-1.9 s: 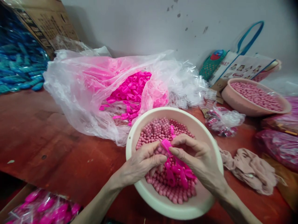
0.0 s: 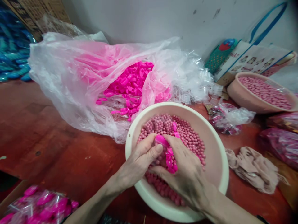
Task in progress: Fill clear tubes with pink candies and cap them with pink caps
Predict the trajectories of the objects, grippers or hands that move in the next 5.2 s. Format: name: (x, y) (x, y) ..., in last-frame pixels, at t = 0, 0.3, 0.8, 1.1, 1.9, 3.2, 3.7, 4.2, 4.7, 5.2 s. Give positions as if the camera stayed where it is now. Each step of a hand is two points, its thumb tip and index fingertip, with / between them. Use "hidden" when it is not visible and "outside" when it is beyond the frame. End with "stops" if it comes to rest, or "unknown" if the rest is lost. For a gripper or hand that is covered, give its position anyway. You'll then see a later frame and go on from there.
clear tube of pink candies: (158, 153) (157, 156) (159, 154) (156, 152) (154, 153) (145, 166) hidden hidden hidden hidden
pink plastic cap: (161, 140) (158, 140) (163, 141) (159, 138) (155, 137) (143, 148) hidden hidden hidden hidden
clear tube of pink candies: hidden hidden hidden hidden hidden hidden (170, 122) (171, 128) (160, 144) (159, 144)
pink plastic cap: (176, 131) (176, 131) (176, 131) (176, 131) (176, 131) (176, 131) (176, 131) (176, 131) (179, 130) (185, 127)
left hand: (164, 144)/(163, 150) (163, 144)/(161, 152) (166, 148)/(166, 134) (160, 143)/(160, 127) (158, 143)/(157, 130) (148, 153)/(143, 143) unknown
right hand: (155, 166)/(162, 138) (155, 157)/(157, 137) (180, 139)/(178, 134) (155, 161)/(155, 140) (149, 159)/(153, 137) (133, 180)/(143, 152) (173, 125)/(173, 119) (173, 124)/(174, 129) (179, 131)/(180, 132) (179, 129)/(178, 127)

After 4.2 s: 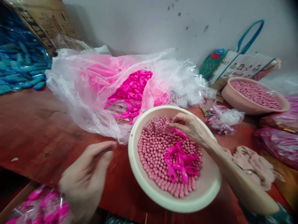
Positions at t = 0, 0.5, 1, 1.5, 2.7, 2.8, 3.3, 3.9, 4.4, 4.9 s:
clear tube of pink candies: (169, 128) (159, 142) (158, 141) (153, 143) (153, 147) (153, 147) (156, 149) (153, 150) (154, 150) (155, 154)
pink plastic cap: (180, 133) (177, 130) (182, 127) (172, 133) (169, 139) (169, 140) (158, 137) (156, 138) (156, 137) (154, 141)
left hand: (120, 152)/(120, 141) (162, 144)/(163, 140) (160, 143)/(162, 137) (161, 145)/(163, 136) (160, 146)/(162, 138) (160, 147)/(163, 140) (160, 146)/(162, 142) (157, 144)/(159, 144) (156, 142)/(157, 128) (157, 146)/(158, 133)
right hand: (171, 124)/(172, 129) (176, 131)/(178, 132) (176, 129)/(175, 127) (166, 134)/(166, 134) (160, 141)/(162, 135) (163, 145)/(162, 138) (167, 141)/(158, 133) (170, 146)/(155, 135) (152, 157)/(156, 141) (150, 158)/(152, 149)

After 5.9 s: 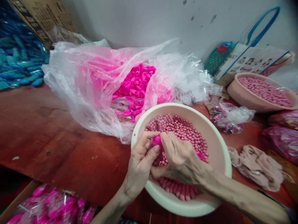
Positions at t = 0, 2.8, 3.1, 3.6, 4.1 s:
clear tube of pink candies: hidden (167, 128) (166, 139) (163, 144) (163, 144)
left hand: (160, 145)/(161, 135) (107, 157)/(104, 146) (172, 145)/(168, 128) (169, 146)/(171, 144) (169, 146)/(172, 145)
right hand: (160, 150)/(159, 147) (174, 127)/(170, 132) (173, 139)/(172, 145) (142, 102)/(141, 106) (131, 102)/(131, 98)

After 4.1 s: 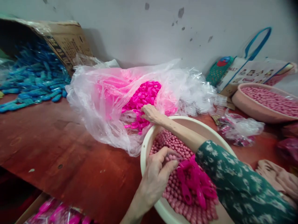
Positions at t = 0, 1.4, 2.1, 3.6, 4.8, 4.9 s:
clear tube of pink candies: (171, 158) (173, 162) (173, 163) (172, 164) (168, 163) (168, 163)
pink plastic cap: hidden (192, 157) (181, 157) (181, 159) (178, 156) (177, 157)
left hand: (177, 161)/(181, 159) (182, 164)/(184, 159) (182, 165)/(181, 165) (184, 167)/(182, 171) (183, 168)/(181, 159) (182, 167)/(182, 163)
right hand: (138, 115)/(138, 111) (185, 162)/(181, 153) (197, 174)/(190, 158) (187, 165)/(185, 161) (187, 165)/(176, 151) (189, 167)/(177, 151)

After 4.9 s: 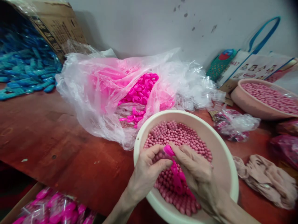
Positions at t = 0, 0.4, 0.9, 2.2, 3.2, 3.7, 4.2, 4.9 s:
clear tube of pink candies: (160, 156) (161, 161) (164, 166) (165, 163) (158, 167) hidden hidden hidden
pink plastic cap: (169, 150) (166, 149) (164, 150) (166, 149) (158, 151) hidden hidden hidden
clear tube of pink candies: hidden hidden hidden hidden hidden (172, 126) (176, 134) (165, 150)
left hand: (173, 160)/(173, 156) (169, 153)/(172, 153) (166, 153)/(169, 145) (165, 156)/(168, 140) (159, 156)/(156, 147) unknown
right hand: (180, 160)/(169, 144) (166, 170)/(166, 148) (174, 162)/(157, 155) (155, 172)/(170, 157) (150, 181)/(159, 156) (181, 128)/(174, 126) (182, 134)/(183, 137) (183, 157)/(183, 157)

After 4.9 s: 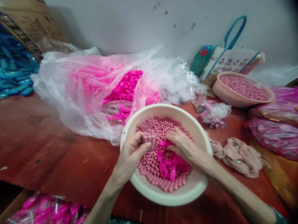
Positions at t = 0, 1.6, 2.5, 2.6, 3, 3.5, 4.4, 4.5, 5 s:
clear tube of pink candies: (149, 139) (150, 146) (149, 147) (149, 147) (152, 148) (151, 149) (147, 149) stops
pink plastic cap: (165, 144) hidden (157, 144) (155, 143) (159, 144) (160, 146) (153, 145) stops
left hand: (152, 142)/(154, 137) (156, 149)/(159, 150) (153, 146)/(157, 136) (152, 146)/(156, 136) (155, 149)/(158, 137) (157, 152)/(160, 144) (155, 151)/(155, 153) (156, 152)/(155, 153) (155, 150)/(155, 150)

